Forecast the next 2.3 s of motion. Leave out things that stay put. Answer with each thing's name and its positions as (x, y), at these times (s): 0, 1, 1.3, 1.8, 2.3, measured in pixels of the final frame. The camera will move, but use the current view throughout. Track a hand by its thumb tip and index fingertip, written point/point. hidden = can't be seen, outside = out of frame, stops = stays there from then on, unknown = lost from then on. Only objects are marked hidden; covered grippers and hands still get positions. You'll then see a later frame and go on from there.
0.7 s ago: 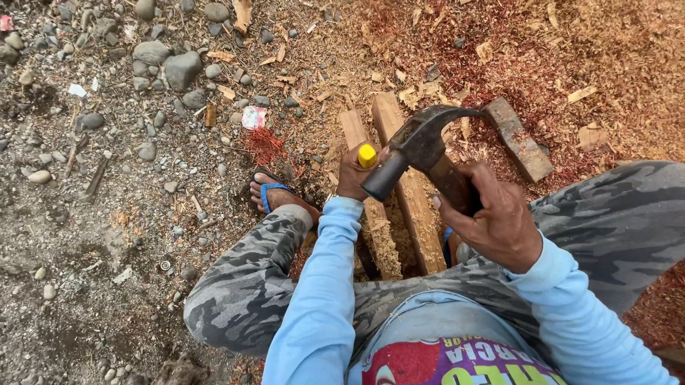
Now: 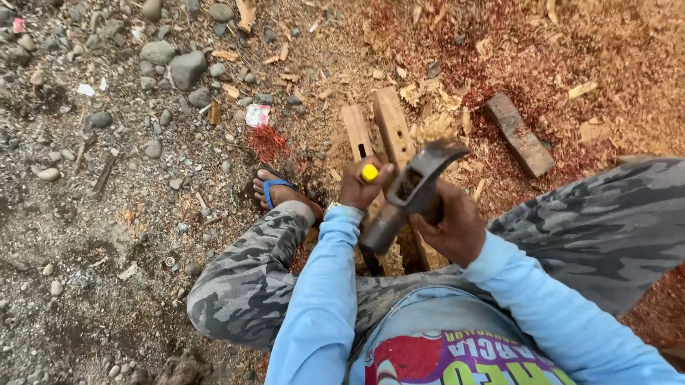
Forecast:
claw hammer with wooden handle: (412, 190) (406, 169) (403, 174) (392, 186) (411, 223)
yellow-handled chisel: (369, 173) (355, 155) (359, 159) (376, 187) (375, 187)
left hand: (389, 172)/(389, 164) (377, 145)/(371, 159) (380, 146)/(369, 163) (388, 183)/(387, 183) (395, 177)/(383, 187)
right hand: (412, 214)/(427, 183) (424, 206)/(436, 192) (421, 210)/(428, 191) (413, 211)/(418, 186) (420, 219)/(423, 196)

